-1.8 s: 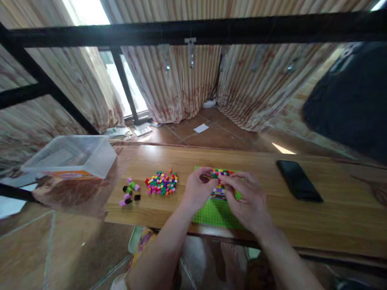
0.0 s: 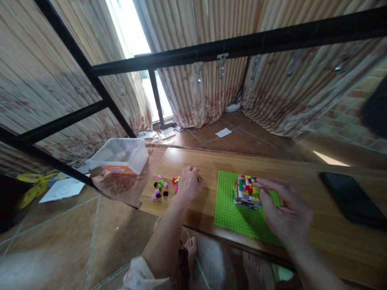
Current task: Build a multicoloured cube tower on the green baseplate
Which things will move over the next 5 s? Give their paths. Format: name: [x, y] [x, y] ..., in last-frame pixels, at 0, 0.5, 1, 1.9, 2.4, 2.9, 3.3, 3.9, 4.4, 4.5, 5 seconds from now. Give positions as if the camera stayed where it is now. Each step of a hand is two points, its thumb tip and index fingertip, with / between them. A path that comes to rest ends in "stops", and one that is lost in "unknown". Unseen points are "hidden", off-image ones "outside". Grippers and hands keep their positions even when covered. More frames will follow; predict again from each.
left hand: [202, 180]/[200, 172] [206, 177]/[205, 178] [209, 169]/[208, 174] [234, 177]/[234, 171] [248, 182]/[244, 178] [236, 178]/[235, 177] [238, 181]/[237, 179] [239, 181]/[237, 181] [217, 164]/[233, 166] [216, 163]/[235, 166] [219, 163]/[240, 168]
right hand: [263, 189]/[257, 184] [263, 188]/[256, 184] [264, 188]/[258, 183] [245, 185]/[242, 178] [245, 185]/[240, 179] [258, 189]/[249, 183] [249, 190]/[244, 188] [249, 189]/[246, 191] [254, 189]/[249, 186] [248, 189]/[242, 184] [233, 189]/[229, 186]

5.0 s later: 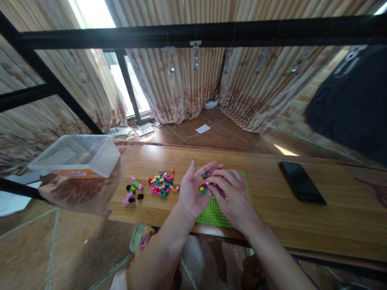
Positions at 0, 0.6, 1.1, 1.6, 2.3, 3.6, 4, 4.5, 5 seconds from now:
small white brick: [207, 183] [206, 184] [219, 177] [220, 183] [244, 184] hidden hidden hidden hidden
small purple brick: [205, 187] [202, 185] hidden hidden hidden hidden hidden [226, 182] [231, 179]
left hand: [195, 161]/[216, 164] [196, 162]/[217, 165] [216, 171]/[216, 180] [224, 179]/[217, 187] [217, 175]/[210, 180] [220, 176]/[212, 184] [221, 176]/[214, 183] [228, 179]/[223, 188] [230, 181]/[228, 189]
right hand: [210, 186]/[206, 183] [209, 186]/[205, 183] [222, 181]/[218, 178] [220, 185]/[215, 182] [244, 187]/[242, 184] [238, 189]/[238, 190] [245, 185]/[244, 182] [228, 187]/[225, 181] [235, 183]/[229, 177]

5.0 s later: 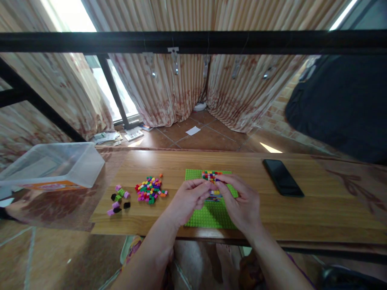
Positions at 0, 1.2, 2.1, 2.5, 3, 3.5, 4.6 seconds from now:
small purple brick: [216, 180] [220, 192] hidden hidden hidden hidden hidden
left hand: [214, 183]/[214, 191] [202, 178]/[203, 184] [207, 182]/[206, 190] [204, 180]/[203, 188] [195, 174]/[198, 177] [178, 164]/[199, 166] [202, 180]/[204, 184]
right hand: [219, 184]/[213, 179] [224, 191]/[219, 192] [224, 189]/[217, 179] [222, 190]/[219, 187] [230, 182]/[230, 178] [207, 192]/[201, 189] [224, 185]/[216, 182]

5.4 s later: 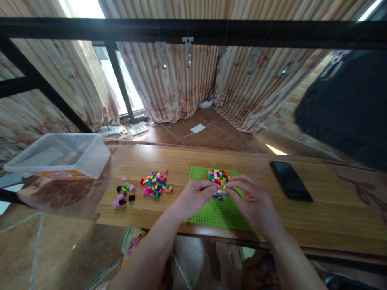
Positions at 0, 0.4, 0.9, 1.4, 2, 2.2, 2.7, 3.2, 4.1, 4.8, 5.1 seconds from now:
handful of small coloured bricks: hidden hidden [194, 185] [203, 191] [197, 189] hidden hidden hidden hidden [193, 186] [199, 190]
left hand: [223, 188]/[225, 194] [222, 185]/[221, 193] [190, 163]/[206, 166] [193, 163]/[218, 168] [193, 162]/[213, 169] [200, 172]/[201, 175] [212, 180]/[208, 184] [212, 180]/[208, 184] [209, 177]/[208, 183] [183, 161]/[205, 165] [187, 162]/[212, 165]
right hand: [228, 188]/[225, 190] [227, 187]/[224, 190] [228, 186]/[225, 186] [214, 185]/[208, 179] [227, 182]/[221, 180] [228, 186]/[222, 184] [225, 188]/[219, 187] [226, 182]/[229, 169] [221, 182]/[221, 173] [220, 186]/[215, 182] [208, 188]/[203, 180]

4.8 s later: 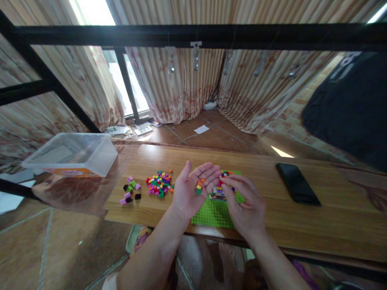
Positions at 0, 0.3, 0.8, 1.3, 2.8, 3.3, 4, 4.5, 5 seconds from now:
left hand: [189, 161]/[211, 166] [193, 162]/[218, 166] [192, 163]/[206, 167] [213, 179]/[213, 180] [191, 163]/[207, 167] [191, 163]/[212, 166] [213, 178]/[212, 179] [221, 185]/[215, 187] [219, 189]/[215, 189]
right hand: [226, 187]/[221, 183] [214, 189]/[209, 180] [228, 182]/[225, 179] [225, 189]/[222, 188] [236, 184]/[232, 183] [201, 193]/[201, 193] [235, 182]/[227, 177] [222, 191]/[218, 191] [223, 190]/[218, 188]

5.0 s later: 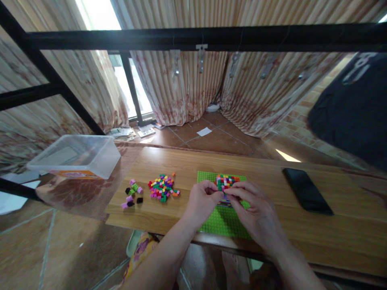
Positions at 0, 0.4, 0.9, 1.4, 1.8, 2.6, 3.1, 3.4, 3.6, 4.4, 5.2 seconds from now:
small orange brick: hidden hidden hidden hidden [207, 191] [216, 191] [222, 191] [222, 192] [220, 192] [219, 189] hidden
left hand: [224, 194]/[220, 194] [224, 194]/[219, 194] [223, 193]/[219, 195] [221, 186]/[215, 190] [194, 167]/[211, 172] [211, 181]/[210, 181] [224, 191]/[220, 189] [223, 193]/[220, 191] [223, 193]/[220, 192] [220, 194]/[219, 192] [220, 191]/[220, 191]
right hand: [229, 196]/[223, 194] [232, 187]/[235, 177] [227, 188]/[231, 176] [232, 187]/[234, 177] [219, 196]/[214, 193] [238, 187]/[233, 182] [224, 196]/[217, 185] [225, 195]/[218, 183] [224, 194]/[217, 184] [224, 196]/[217, 187] [225, 193]/[221, 182]

